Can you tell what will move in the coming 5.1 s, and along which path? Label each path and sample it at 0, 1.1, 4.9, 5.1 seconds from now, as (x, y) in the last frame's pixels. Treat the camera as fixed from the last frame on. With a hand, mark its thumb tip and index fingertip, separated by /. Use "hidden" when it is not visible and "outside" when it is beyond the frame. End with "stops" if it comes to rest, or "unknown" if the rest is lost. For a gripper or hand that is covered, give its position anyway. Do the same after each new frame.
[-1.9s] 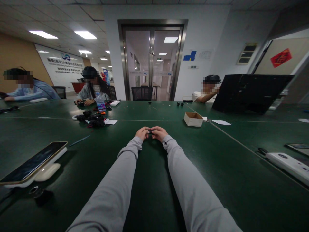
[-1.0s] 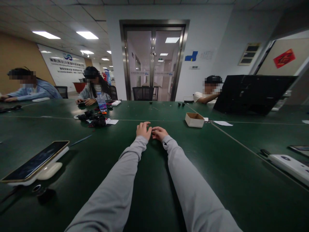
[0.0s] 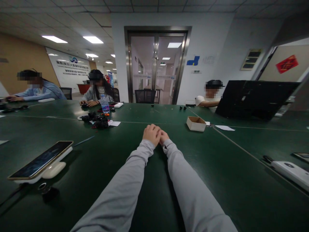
small black cylindrical connector with metal end: hidden (152, 133) (143, 133) (149, 123)
left hand: (160, 132)/(160, 132) (149, 133)/(152, 132) (144, 130)/(143, 129) (147, 123)/(146, 123)
right hand: (156, 134)/(153, 137) (152, 135)/(154, 132) (225, 130)/(220, 122) (158, 127)/(160, 127)

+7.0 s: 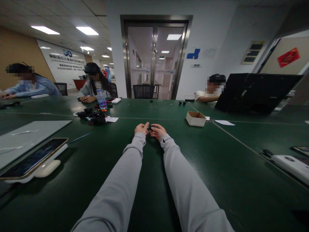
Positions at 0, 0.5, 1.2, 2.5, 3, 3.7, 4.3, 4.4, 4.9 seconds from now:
left hand: (149, 123)/(147, 128) (146, 123)/(147, 127) (146, 123)/(147, 126) (147, 123)/(146, 123) (147, 124)/(147, 123) (149, 126)/(148, 122) (148, 125)/(150, 124) stops

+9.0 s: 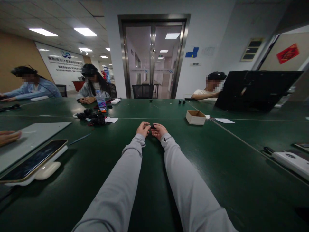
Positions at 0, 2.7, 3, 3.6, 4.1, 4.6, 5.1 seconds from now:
small black cylindrical connector with metal end: (153, 127) (167, 134) (153, 129) stops
right hand: (153, 126)/(154, 124) (163, 139)/(164, 136) (150, 134)/(152, 131) stops

